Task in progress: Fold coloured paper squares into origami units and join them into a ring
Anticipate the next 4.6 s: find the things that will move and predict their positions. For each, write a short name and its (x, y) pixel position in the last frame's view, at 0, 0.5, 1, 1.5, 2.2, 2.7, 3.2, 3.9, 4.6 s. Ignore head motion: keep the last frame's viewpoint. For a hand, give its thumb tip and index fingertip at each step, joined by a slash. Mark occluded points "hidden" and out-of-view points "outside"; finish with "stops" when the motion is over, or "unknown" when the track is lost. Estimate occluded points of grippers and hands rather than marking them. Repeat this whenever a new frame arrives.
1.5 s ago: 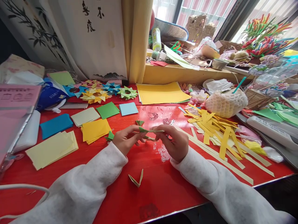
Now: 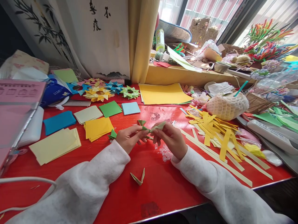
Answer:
pale green origami unit: (159, 126) (158, 127) (158, 129) (159, 130) (160, 132) (159, 131) (158, 132) (159, 133) (159, 135)
right hand: (156, 131)/(154, 131) (156, 131)/(151, 131) (155, 135)/(151, 132) (153, 136)/(151, 134) (153, 137)/(152, 134) (154, 134)/(152, 135) (156, 134)/(155, 134) (156, 135)/(154, 135) (155, 136)/(154, 135)

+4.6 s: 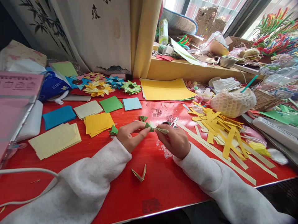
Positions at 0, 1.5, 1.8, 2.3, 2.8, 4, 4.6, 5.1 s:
partial ring of green origami units: (149, 127) (146, 130) (146, 130) (148, 128) (148, 131) (140, 141) (141, 142) (138, 127)
pale green origami unit: (162, 131) (155, 133) (155, 128) (157, 128) (156, 128) (154, 127) (153, 129) (138, 109)
left hand: (150, 129)/(153, 129) (150, 131)/(153, 126) (150, 132)/(154, 127) (150, 128)/(154, 121) (148, 125)/(151, 121) (151, 127)/(150, 133) (151, 128)/(150, 135) (138, 117)/(135, 118)
right hand: (158, 132)/(156, 131) (156, 132)/(152, 127) (156, 132)/(152, 129) (159, 129)/(158, 129) (156, 130)/(154, 133) (157, 125)/(157, 137) (155, 125)/(155, 137) (139, 187)/(139, 174)

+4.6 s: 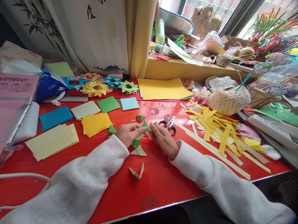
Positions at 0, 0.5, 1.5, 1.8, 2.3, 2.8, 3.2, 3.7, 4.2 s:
partial ring of green origami units: (138, 141) (135, 126) (137, 138) (138, 138) (137, 139) (140, 141) (141, 139) (143, 136) (143, 136)
pale green origami unit: (149, 128) (135, 109) (142, 120) (138, 119) (138, 121) (140, 123) stops
pale green origami unit: (138, 174) (138, 178) (150, 141) (153, 132) stops
dark green origami unit: (141, 118) (141, 118) (145, 114) (152, 112) (150, 123) (152, 120) (153, 119) (157, 119) (157, 119)
left hand: (147, 127)/(147, 134) (135, 116)/(132, 118) (143, 124)/(138, 114) (142, 123)/(141, 118) (144, 123)/(142, 123) (147, 126)/(145, 125) (145, 125)/(144, 124) stops
right hand: (152, 124)/(152, 136) (136, 185)/(136, 172) (147, 117)/(146, 117) (155, 112)/(155, 112) (152, 119)/(153, 115) (151, 124)/(147, 116) (151, 123)/(148, 124) (155, 121)/(152, 126) (156, 122)/(152, 125)

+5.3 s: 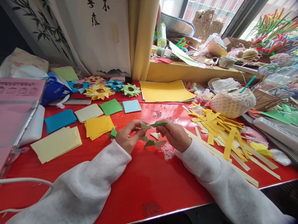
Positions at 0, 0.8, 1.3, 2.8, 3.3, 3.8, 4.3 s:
partial ring of green origami units: (146, 139) (146, 139) (146, 140) (144, 141) (144, 143) (143, 147) (143, 148)
dark green origami unit: (159, 124) (160, 125) (161, 126) (159, 124) (158, 127) (155, 127) (152, 127)
left hand: (148, 129)/(147, 125) (148, 129)/(147, 125) (148, 129)/(147, 125) (146, 128)/(148, 125) (147, 129)/(149, 127) (148, 128)/(147, 131) (150, 129)/(149, 132)
right hand: (160, 127)/(155, 128) (162, 127)/(157, 129) (161, 127)/(156, 129) (159, 127)/(159, 135) (157, 130)/(157, 137) (155, 126)/(158, 139) (151, 128)/(152, 141)

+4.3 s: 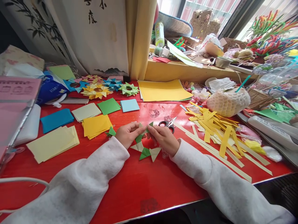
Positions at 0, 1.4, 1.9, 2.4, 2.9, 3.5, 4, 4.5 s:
partial ring of green origami units: (141, 147) (142, 147) (141, 145) (143, 148) (143, 148) (148, 142) (150, 140) (151, 140)
pale green origami unit: hidden hidden hidden (160, 117) (155, 126) (160, 121) (159, 124) (160, 125)
dark green origami unit: (150, 126) (146, 127) (145, 125) (145, 127) stops
left hand: (147, 128)/(146, 131) (146, 128)/(145, 124) (144, 127)/(143, 123) (146, 128)/(144, 127) (148, 131)/(145, 127) (149, 131)/(144, 127) (148, 131)/(144, 127) (148, 131)/(147, 128)
right hand: (149, 127)/(150, 139) (148, 130)/(148, 128) (150, 124)/(149, 126) (158, 121)/(158, 119) (155, 124)/(154, 121) (157, 124)/(155, 122) (159, 128)/(154, 125) (159, 128)/(155, 127)

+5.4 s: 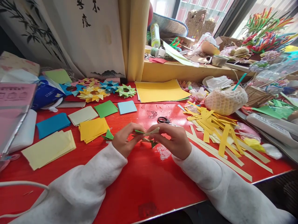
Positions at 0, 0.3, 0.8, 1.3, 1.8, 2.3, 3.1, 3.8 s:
partial ring of green origami units: (147, 141) (148, 139) (146, 140) (144, 139) (143, 138) (141, 142) stops
pale green origami unit: (153, 131) (154, 131) (152, 137) (153, 136) (154, 135) (158, 138) (150, 145) (151, 142)
dark green origami unit: (139, 132) (140, 135) (140, 138) (140, 138) (140, 138) (140, 143) stops
left hand: (145, 135)/(145, 133) (145, 137)/(147, 137) (146, 140)/(147, 138) (146, 140)/(147, 139) (146, 139)/(147, 138) (143, 141)/(152, 135) stops
right hand: (153, 136)/(148, 133) (154, 135)/(148, 133) (154, 139)/(147, 138) (153, 139)/(149, 136) (153, 138)/(149, 136) (157, 140)/(154, 134) (153, 145)/(145, 142) (151, 144)/(146, 142)

